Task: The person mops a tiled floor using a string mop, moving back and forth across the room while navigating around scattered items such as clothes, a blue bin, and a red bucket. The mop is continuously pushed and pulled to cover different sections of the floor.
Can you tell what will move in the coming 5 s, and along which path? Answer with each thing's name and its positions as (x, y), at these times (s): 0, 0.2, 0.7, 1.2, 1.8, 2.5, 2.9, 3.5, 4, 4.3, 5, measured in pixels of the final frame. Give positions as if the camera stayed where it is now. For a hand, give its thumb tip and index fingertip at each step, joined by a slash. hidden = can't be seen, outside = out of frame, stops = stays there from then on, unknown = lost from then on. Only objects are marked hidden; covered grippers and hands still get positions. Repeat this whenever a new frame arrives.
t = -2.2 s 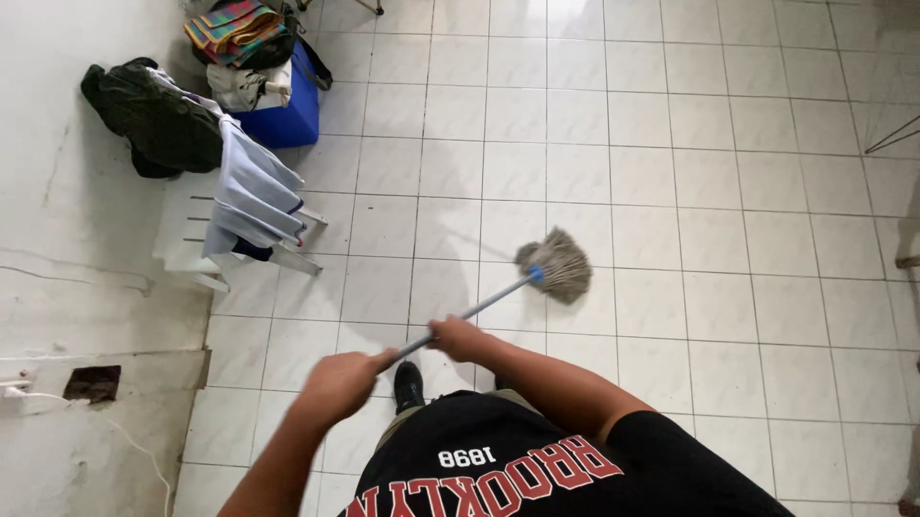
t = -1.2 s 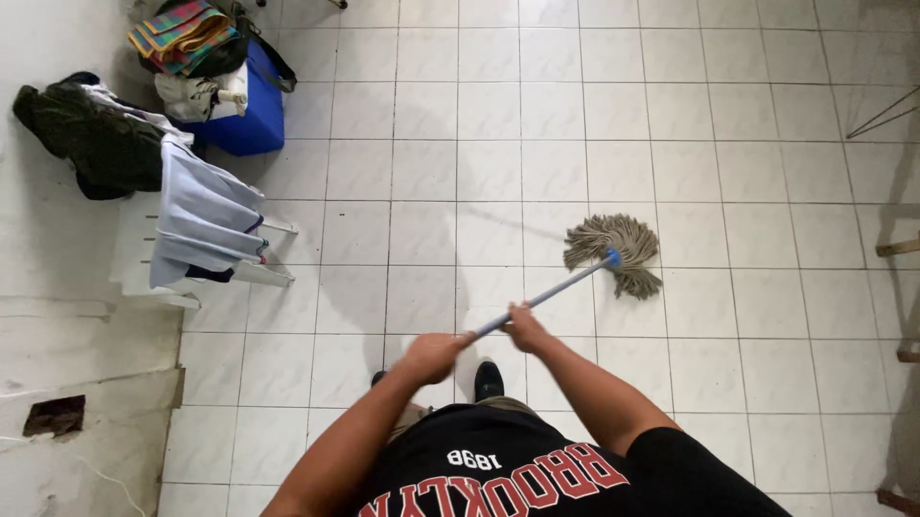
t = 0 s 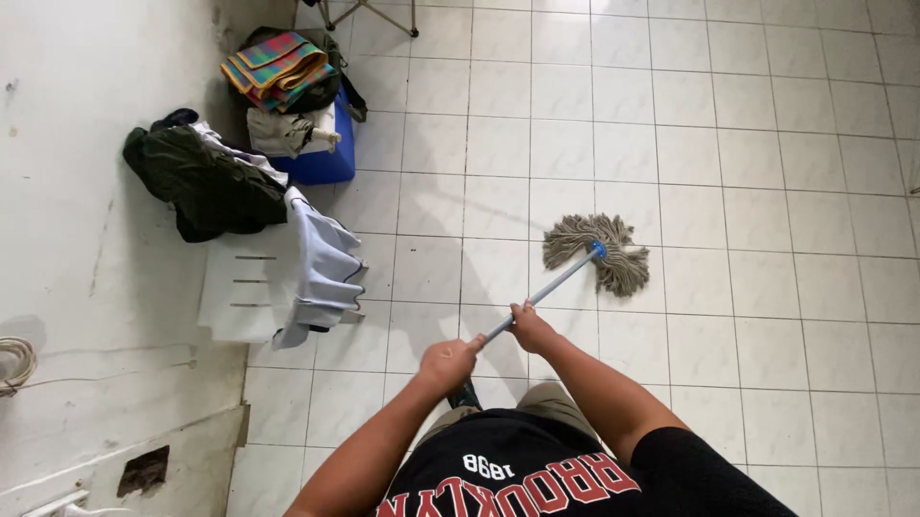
string mop with blue-grey handle: (597, 251) (557, 252) (533, 220) (654, 149) (590, 138) (570, 115) (604, 89) (472, 28) (581, 9) (587, 0) outside
left hand: (485, 340)/(473, 357) (415, 343)/(431, 332) (394, 331)/(399, 309) (543, 266)/(547, 246) (501, 226)/(491, 214) (429, 169)/(440, 158) (475, 130)/(485, 124) (354, 92)/(355, 86) (470, 94)/(478, 82) (462, 48)/(471, 42) (512, 73)/(517, 61)
right hand: (506, 329)/(511, 306) (465, 323)/(459, 313) (438, 302)/(444, 295) (566, 244)/(564, 229) (504, 217)/(510, 214) (466, 193)/(464, 182) (514, 177)/(518, 160) (395, 111)/(400, 108) (509, 106)/(506, 104) (494, 81)/(493, 79) (523, 108)/(526, 97)

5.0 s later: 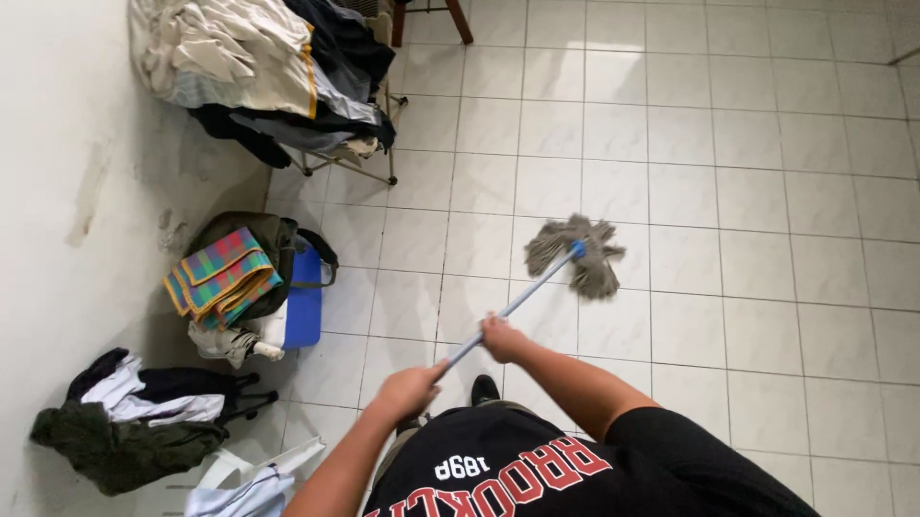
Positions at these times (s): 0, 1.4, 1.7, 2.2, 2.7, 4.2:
string mop with blue-grey handle: (576, 250) (498, 233) (423, 251) (505, 235) (432, 251) (598, 231)
left hand: (437, 389)/(449, 361) (340, 299)/(358, 280) (264, 284)/(275, 268) (373, 276)/(377, 263) (274, 237)/(274, 245) (440, 257)/(438, 263)
right hand: (479, 343)/(485, 324) (420, 292)/(424, 285) (336, 287)/(347, 273) (379, 281)/(395, 259) (326, 252)/(328, 241) (480, 266)/(487, 266)

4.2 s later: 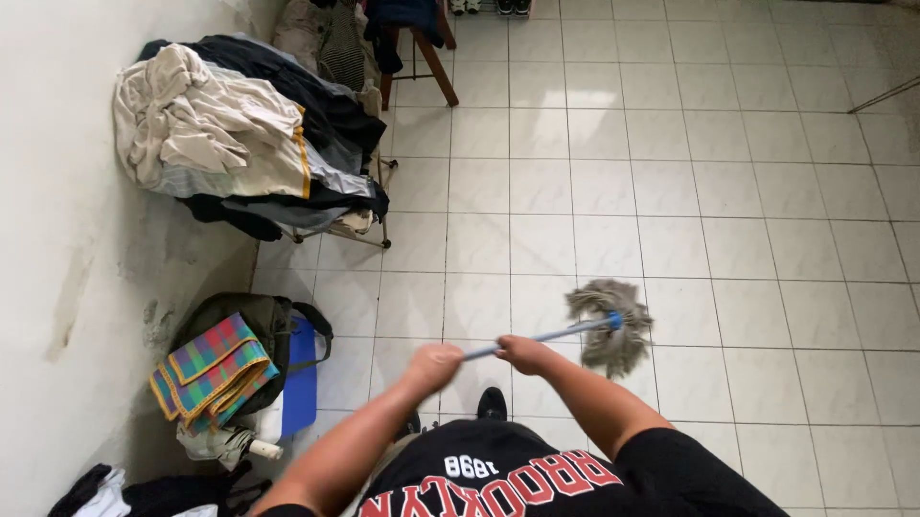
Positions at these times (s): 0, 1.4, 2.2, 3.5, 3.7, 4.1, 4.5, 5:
string mop with blue-grey handle: (612, 320) (516, 238) (536, 201) (522, 151) (508, 164) (500, 115) (496, 117) (511, 94)
left hand: (456, 357)/(454, 363) (415, 376)/(409, 381) (480, 326)/(475, 328) (566, 278)/(568, 272) (563, 304)/(556, 301) (529, 241)/(525, 240) (544, 250)/(534, 249) (545, 215)/(546, 210)
right hand: (494, 357)/(500, 354) (445, 362)/(438, 336) (488, 300)/(484, 293) (569, 299)/(566, 287) (580, 310)/(567, 311) (532, 235)/(527, 235) (553, 258)/(544, 254) (550, 223)/(551, 218)

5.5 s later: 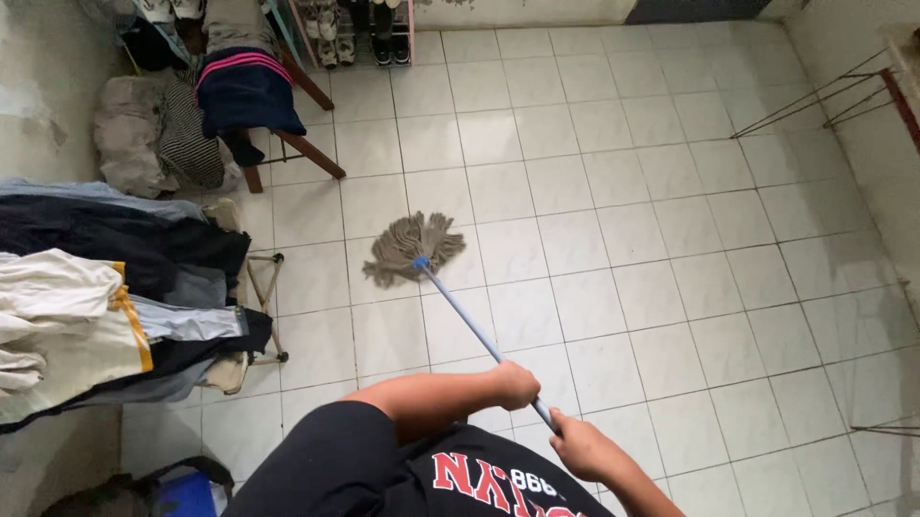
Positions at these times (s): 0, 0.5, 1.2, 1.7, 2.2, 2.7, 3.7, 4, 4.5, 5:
string mop with blue-grey handle: (421, 264) (386, 193) (379, 170) (379, 155) (380, 136) (442, 191) (434, 218) (383, 218) (343, 227) (340, 229)
left hand: (521, 403)/(516, 401) (457, 318)/(457, 314) (447, 319)/(440, 317) (452, 308)/(458, 308) (448, 256)/(442, 249) (542, 311)/(534, 312) (556, 305)/(552, 303) (504, 295)/(502, 290) (477, 336)/(478, 325) (465, 335)/(461, 326)
right hand: (555, 434)/(554, 419) (475, 341)/(477, 326) (453, 330)/(455, 327) (448, 313)/(459, 300) (440, 277)/(449, 273) (577, 317)/(573, 326) (600, 303)/(598, 308) (535, 299)/(533, 299) (493, 348)/(491, 336) (476, 360)/(475, 342)

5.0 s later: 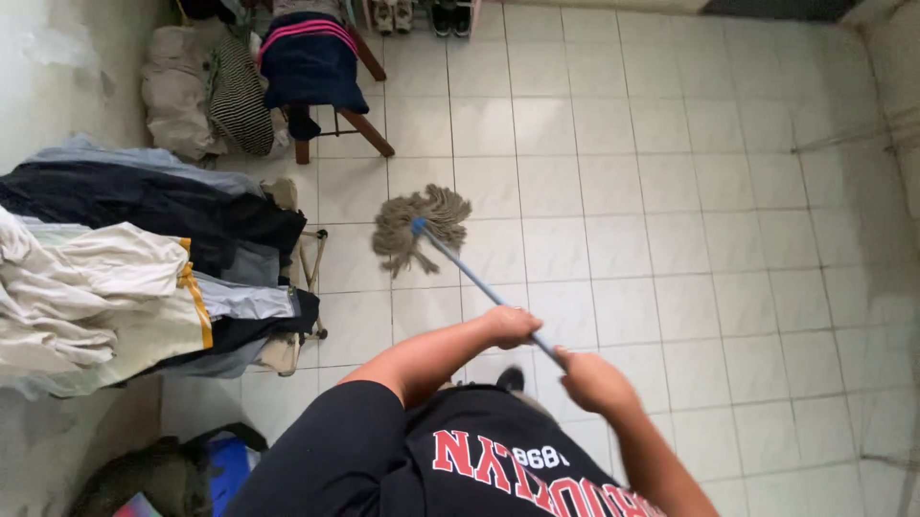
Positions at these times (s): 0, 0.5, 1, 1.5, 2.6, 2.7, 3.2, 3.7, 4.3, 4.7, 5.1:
string mop with blue-grey handle: (418, 225) (423, 240) (506, 326) (462, 290) (403, 264) (403, 283) (392, 311) (385, 310) (416, 347) (455, 389) (476, 427)
left hand: (531, 342)/(526, 331) (531, 363)/(531, 348) (612, 432)/(605, 419) (555, 400)/(550, 385) (496, 393)/(495, 370) (507, 414)/(504, 398) (497, 442)/(492, 428) (500, 432)/(496, 419) (527, 455)/(519, 442) (576, 488)/(566, 476) (598, 493)/(586, 483)
right hand: (562, 380)/(557, 359) (574, 421)/(572, 397) (670, 489)/(676, 485) (603, 450)/(602, 451) (517, 456)/(523, 447) (536, 484)/(540, 473) outside/(528, 510) (538, 502)/(542, 498) outside/(574, 513) outside outside

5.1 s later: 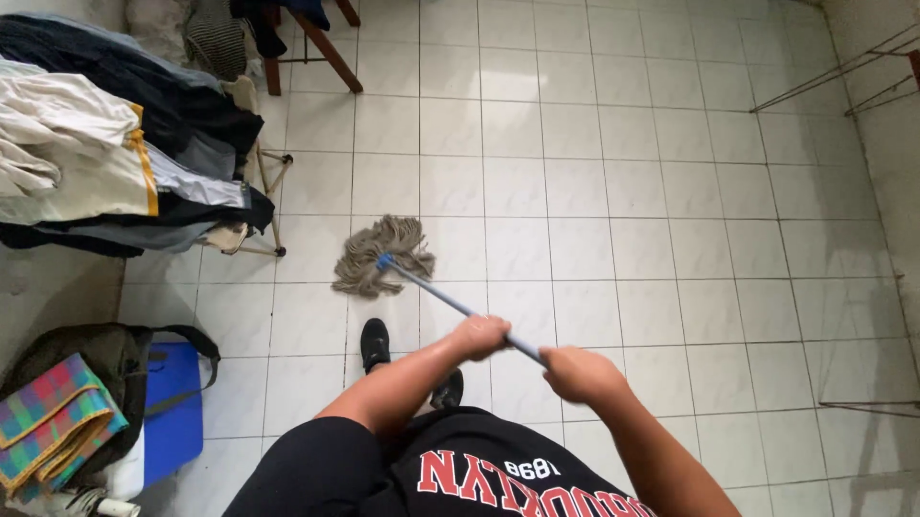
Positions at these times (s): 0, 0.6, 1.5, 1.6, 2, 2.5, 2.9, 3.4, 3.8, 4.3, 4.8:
string mop with blue-grey handle: (385, 261) (341, 241) (265, 257) (268, 275) (275, 339) (262, 313) (310, 345) (401, 426) (345, 370) (400, 422) (289, 347)
left hand: (507, 345)/(499, 341) (466, 352)/(460, 340) (395, 364)/(389, 354) (403, 385)/(395, 379) (410, 457)/(406, 443) (405, 401)/(402, 396) (453, 454)/(448, 433) outside (457, 452)/(453, 439) outside/(510, 504) (402, 448)/(398, 433)
right hand: (547, 376)/(548, 371) (499, 390)/(498, 376) (408, 401)/(415, 399) (417, 427)/(422, 425) (423, 511)/(435, 495) (418, 466)/(424, 449) outside/(481, 498) outside outside outside outside/(414, 516)

